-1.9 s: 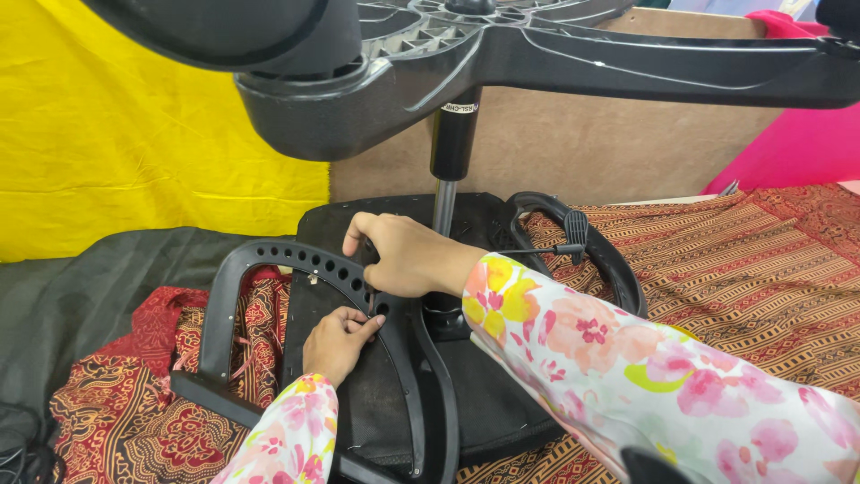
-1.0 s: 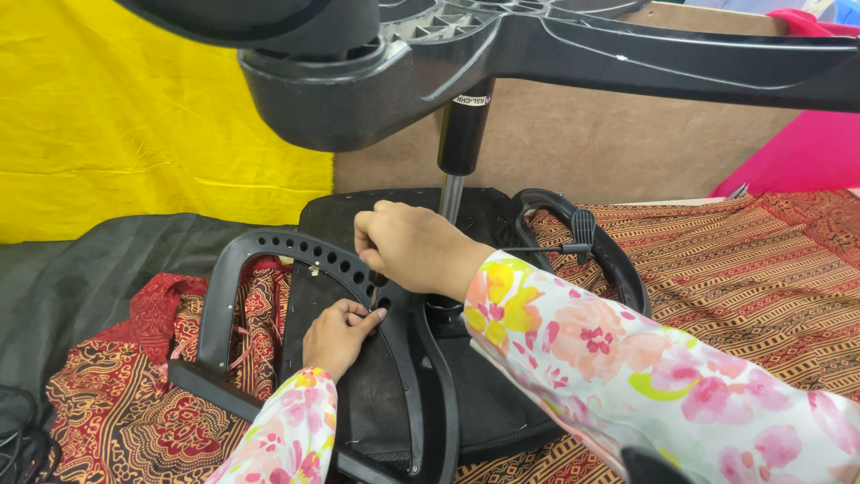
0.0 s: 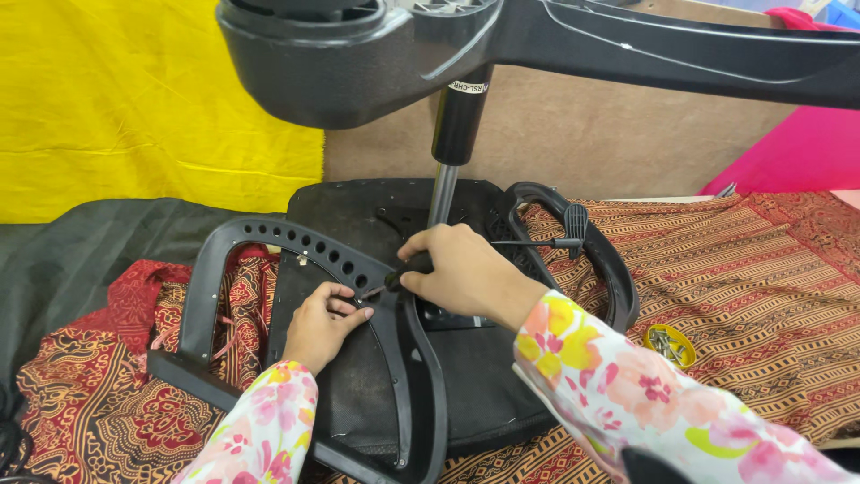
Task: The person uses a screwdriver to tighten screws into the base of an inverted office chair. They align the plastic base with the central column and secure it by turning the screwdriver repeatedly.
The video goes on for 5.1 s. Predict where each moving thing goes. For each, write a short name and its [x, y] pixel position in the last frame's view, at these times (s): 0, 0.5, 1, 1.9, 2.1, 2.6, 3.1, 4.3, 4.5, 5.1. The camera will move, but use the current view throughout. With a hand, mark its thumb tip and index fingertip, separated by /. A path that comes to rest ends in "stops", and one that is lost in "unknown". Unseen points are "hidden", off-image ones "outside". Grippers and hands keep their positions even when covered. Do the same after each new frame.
black-handled screwdriver: [394, 280] [408, 276] [397, 284] [387, 289] stops
black plastic armrest with round holes: [352, 285] [351, 289] [350, 291] [345, 297] [338, 299] [337, 299] [341, 295] [342, 290] [346, 282] [351, 294]
left hand: [368, 313]/[350, 297] [361, 316]/[353, 303] [354, 308]/[351, 306] [355, 302]/[351, 292] [349, 295]/[353, 286] [343, 303]/[354, 283] [347, 301]/[347, 286] [361, 305]/[356, 281] [361, 303]/[356, 298] [336, 306]/[346, 296]
right hand: [404, 280]/[404, 255] [436, 273]/[419, 282] [426, 282]/[409, 286] [410, 301]/[403, 289] stops

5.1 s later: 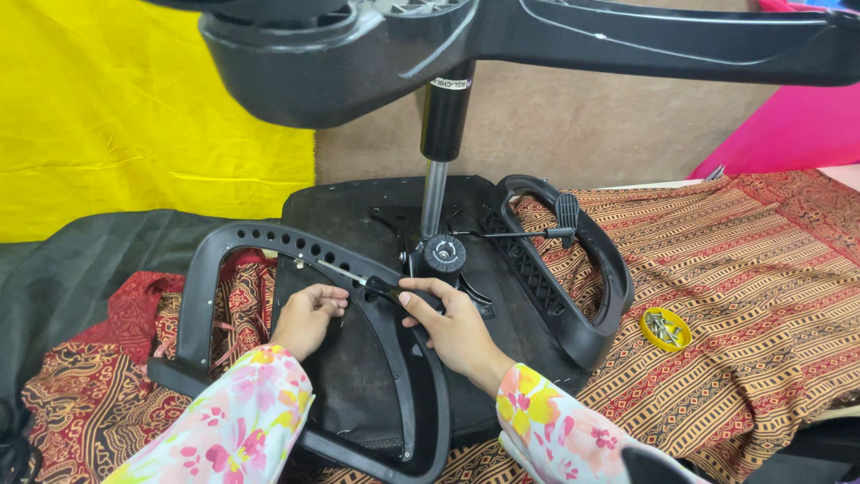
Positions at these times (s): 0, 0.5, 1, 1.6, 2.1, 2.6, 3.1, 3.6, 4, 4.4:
black-handled screwdriver: [382, 288] [380, 291] [388, 296] [454, 297] [476, 303] [583, 310] [605, 344] [620, 349] [629, 353] [533, 357]
black plastic armrest with round holes: [348, 285] [342, 291] [220, 360] stops
left hand: [334, 305]/[344, 295] [339, 324]/[337, 301] [350, 296]/[338, 286] [415, 306]/[396, 299] [440, 306]/[427, 294] [504, 352]/[500, 326] [529, 383]/[524, 361] [514, 400]/[513, 379] [500, 401]/[500, 380] [472, 380]/[476, 368]
right hand: [403, 297]/[399, 286] [401, 300]/[397, 288] [413, 300]/[406, 292] [424, 298]/[421, 314] [453, 301]/[439, 309] [556, 308]/[555, 318] [579, 347]/[579, 349] [593, 355]/[594, 355] [602, 356]/[602, 359] [515, 382]/[510, 371]

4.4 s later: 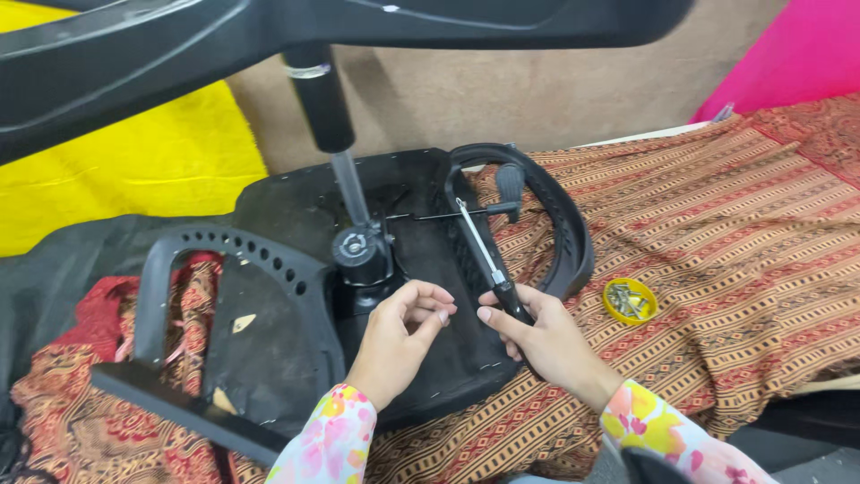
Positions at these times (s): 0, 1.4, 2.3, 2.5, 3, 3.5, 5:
black-handled screwdriver: [504, 290] [518, 200] [529, 249] [520, 283] [505, 292] [492, 296] [488, 304]
black plastic armrest with round holes: [281, 278] [419, 202] [367, 219] [354, 225] [351, 225] [346, 226] [344, 227]
left hand: [441, 315]/[446, 302] [468, 342]/[463, 320] [484, 362]/[451, 293] [493, 360]/[463, 300] [467, 362]/[455, 321] [461, 361]/[449, 319] [460, 359]/[453, 322]
right hand: [485, 314]/[483, 305] [513, 254]/[536, 218] [530, 252]/[538, 199] [521, 279]/[525, 239] [507, 288]/[511, 255] [493, 291]/[500, 261] [487, 302]/[494, 271]

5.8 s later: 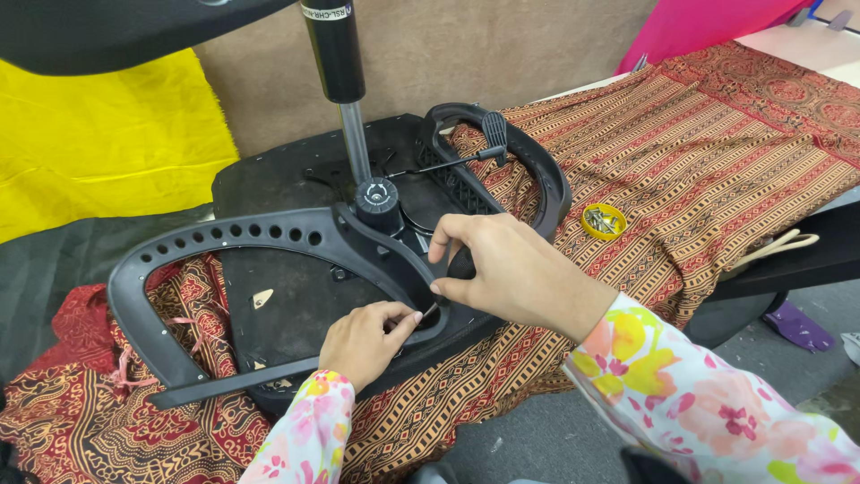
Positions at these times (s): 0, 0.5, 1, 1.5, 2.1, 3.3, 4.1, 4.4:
black-handled screwdriver: [443, 294] [434, 286] [437, 269] [438, 271] [437, 271] [434, 282] [418, 267] [426, 281]
left hand: [417, 317]/[412, 321] [415, 317]/[412, 318] [420, 327]/[421, 315] [431, 319]/[417, 317] [432, 321]/[419, 316] [403, 285]/[398, 298] [413, 309]/[408, 311] [413, 309]/[407, 313]
right hand: [438, 292]/[443, 256] [421, 302]/[420, 267] [423, 282]/[428, 250] [423, 274]/[428, 249] [424, 282]/[425, 252] [437, 296]/[428, 266] [426, 291]/[395, 266] [413, 271]/[423, 243]

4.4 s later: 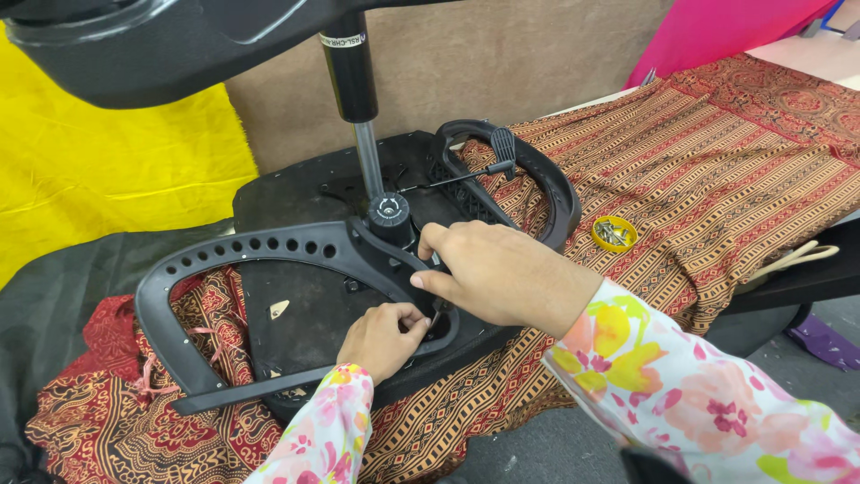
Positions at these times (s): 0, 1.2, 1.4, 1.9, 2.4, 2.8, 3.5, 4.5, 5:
black-handled screwdriver: [438, 296] [450, 303] [451, 291] [453, 285] [453, 288] [450, 296] [448, 288] [449, 291] [453, 284]
right hand: [425, 286]/[435, 259] [437, 281]/[448, 266] [457, 316]/[425, 280] [458, 299]/[427, 262] [452, 312]/[422, 271] [443, 292]/[439, 270] [444, 313]/[419, 270] [435, 318]/[429, 275] [447, 302]/[447, 254]

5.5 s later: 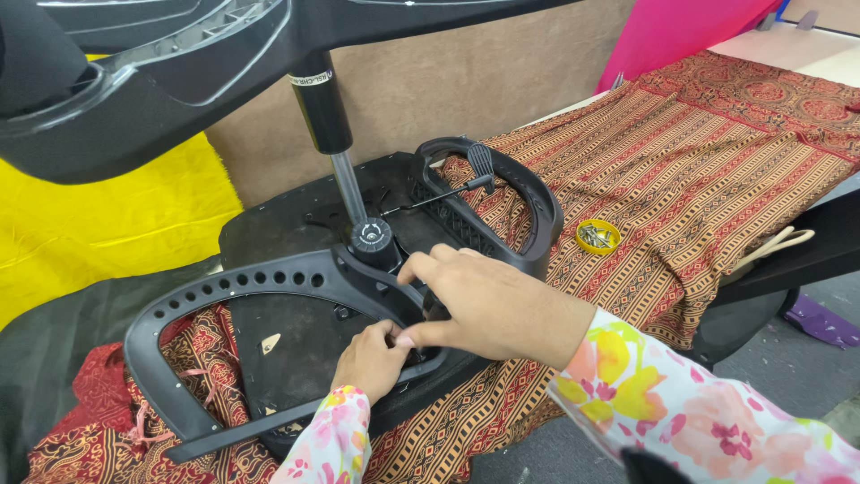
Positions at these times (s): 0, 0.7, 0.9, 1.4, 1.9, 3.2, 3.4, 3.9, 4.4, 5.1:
right hand: [402, 340]/[404, 283] [426, 299]/[426, 281] [432, 333]/[407, 306] [428, 327]/[403, 300] [427, 331]/[395, 307] [420, 285]/[429, 278] [426, 315]/[414, 294] [422, 309]/[413, 282] [412, 306]/[426, 302] [411, 324]/[402, 286]

